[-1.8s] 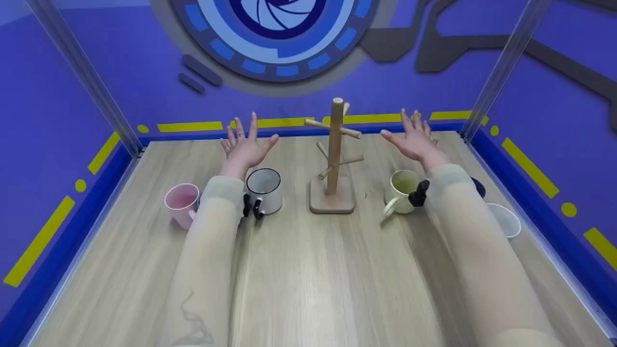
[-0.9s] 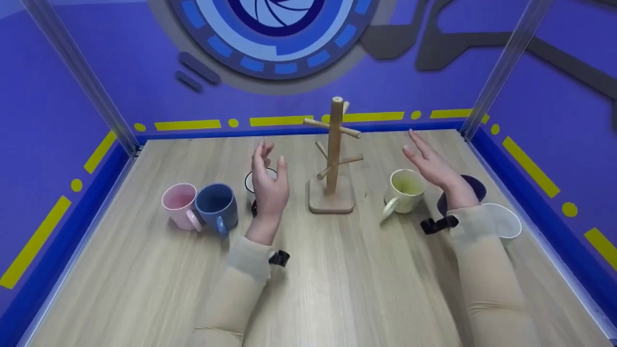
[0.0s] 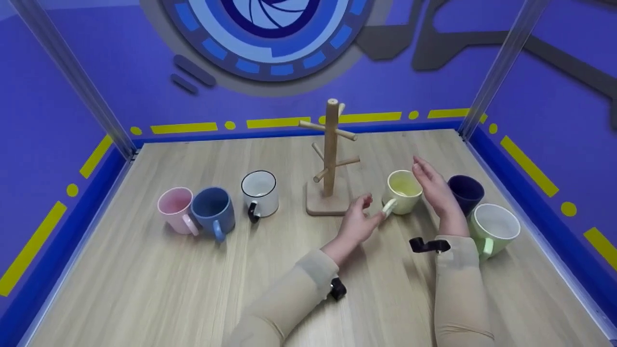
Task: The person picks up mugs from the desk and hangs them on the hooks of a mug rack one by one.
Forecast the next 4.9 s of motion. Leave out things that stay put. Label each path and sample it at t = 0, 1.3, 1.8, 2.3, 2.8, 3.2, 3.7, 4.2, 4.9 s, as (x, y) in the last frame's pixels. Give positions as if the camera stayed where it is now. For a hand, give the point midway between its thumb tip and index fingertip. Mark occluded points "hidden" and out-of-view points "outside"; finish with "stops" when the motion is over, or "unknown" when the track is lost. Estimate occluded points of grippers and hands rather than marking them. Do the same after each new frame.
cream mug with round handle: (402, 192) (395, 192) (381, 195) (376, 196) (348, 198) (331, 202) stops
left hand: (381, 207) (382, 204) (374, 187) (368, 190) (343, 202) (328, 205) (319, 201) (320, 198) (324, 180)
right hand: (417, 164) (404, 181) (389, 192) (388, 195) (362, 195) (345, 203) (339, 201) stops

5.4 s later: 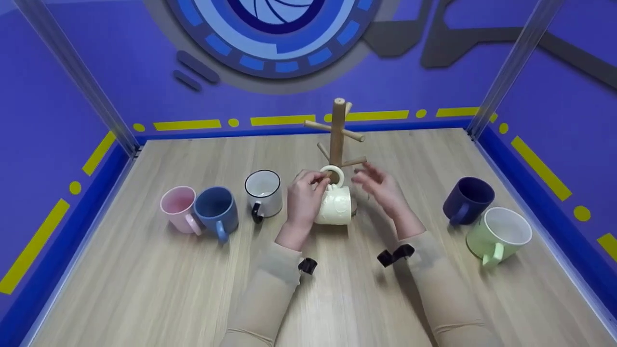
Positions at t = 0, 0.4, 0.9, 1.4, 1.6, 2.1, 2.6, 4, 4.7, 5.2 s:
cream mug with round handle: (334, 204) (329, 204) (324, 200) (319, 194) (318, 191) (310, 176) stops
left hand: (331, 181) (326, 177) (323, 170) (323, 161) (324, 158) (328, 156) (351, 187) stops
right hand: (362, 172) (362, 166) (363, 179) (352, 187) (348, 187) (344, 186) (358, 189) (507, 232) (507, 236) (498, 234)

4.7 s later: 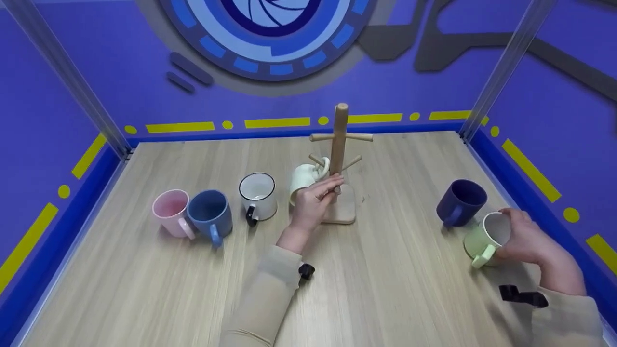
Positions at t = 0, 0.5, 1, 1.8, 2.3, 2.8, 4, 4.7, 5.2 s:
light green ribbed mug: (487, 237) (488, 238) (442, 221) (370, 209) (362, 211) (353, 216) (347, 207) stops
left hand: (344, 189) (344, 189) (344, 189) (344, 189) (339, 189) (344, 221) (340, 217) (330, 200) (346, 190)
right hand: (500, 237) (491, 236) (447, 217) (382, 204) (372, 205) (361, 207) (357, 202) stops

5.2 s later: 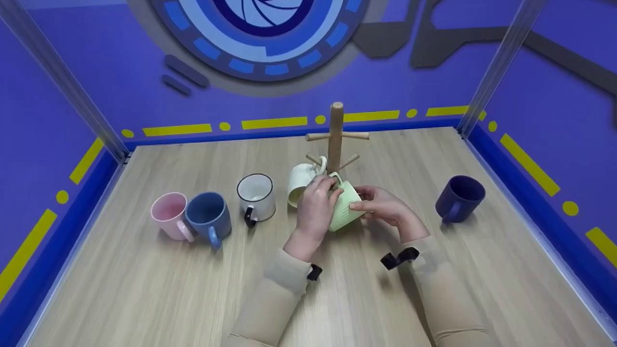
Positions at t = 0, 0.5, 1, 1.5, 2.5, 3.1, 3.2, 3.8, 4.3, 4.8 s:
light green ribbed mug: (344, 206) (347, 205) (343, 206) (332, 204) (317, 193) (315, 189) (315, 189) (307, 178) stops
left hand: (344, 188) (344, 189) (341, 189) (327, 184) (319, 168) (318, 162) (317, 162) (343, 191) stops
right hand: (353, 200) (360, 156) (357, 162) (363, 175) (349, 192) (339, 193) (339, 193) (355, 191) (429, 172) (472, 197)

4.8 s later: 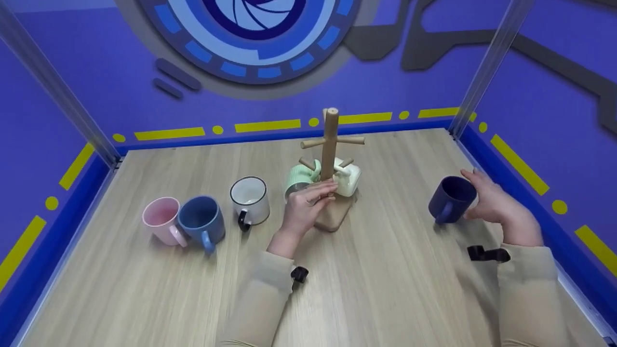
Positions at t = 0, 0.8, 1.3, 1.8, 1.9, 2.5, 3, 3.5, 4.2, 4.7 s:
dark navy mug: (452, 199) (447, 199) (442, 201) (407, 202) (401, 203) (371, 206) (362, 212) (347, 213) (336, 208) (334, 205)
left hand: (340, 196) (340, 196) (340, 196) (340, 196) (340, 196) (347, 200) (352, 217) (337, 221) (328, 221) (327, 220)
right hand: (464, 197) (454, 198) (449, 201) (419, 200) (413, 200) (384, 200) (371, 205) (359, 212) (351, 204) (350, 205)

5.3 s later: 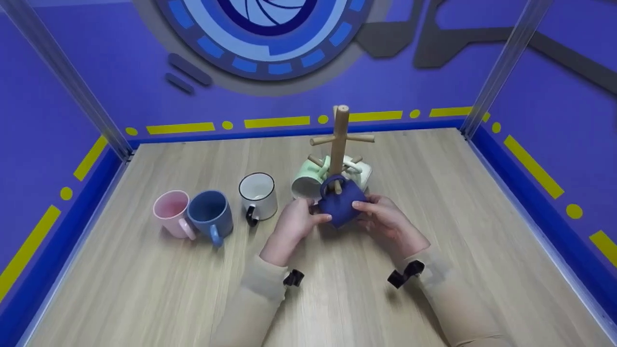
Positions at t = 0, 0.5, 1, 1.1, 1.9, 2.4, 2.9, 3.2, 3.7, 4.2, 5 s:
white mug with black handle: (258, 197) (258, 197) (258, 196) (258, 196) (271, 211) (276, 214) (277, 197) (294, 180) (308, 171) (315, 172) (324, 170)
left hand: (328, 214) (276, 196) (260, 220) (258, 220) (264, 210) (274, 202) (259, 185) (279, 188) (293, 172) (300, 171) (323, 142)
right hand: (355, 206) (356, 207) (375, 193) (371, 189) (285, 213) (284, 217) (293, 201) (311, 185) (327, 170) (333, 170) (332, 168)

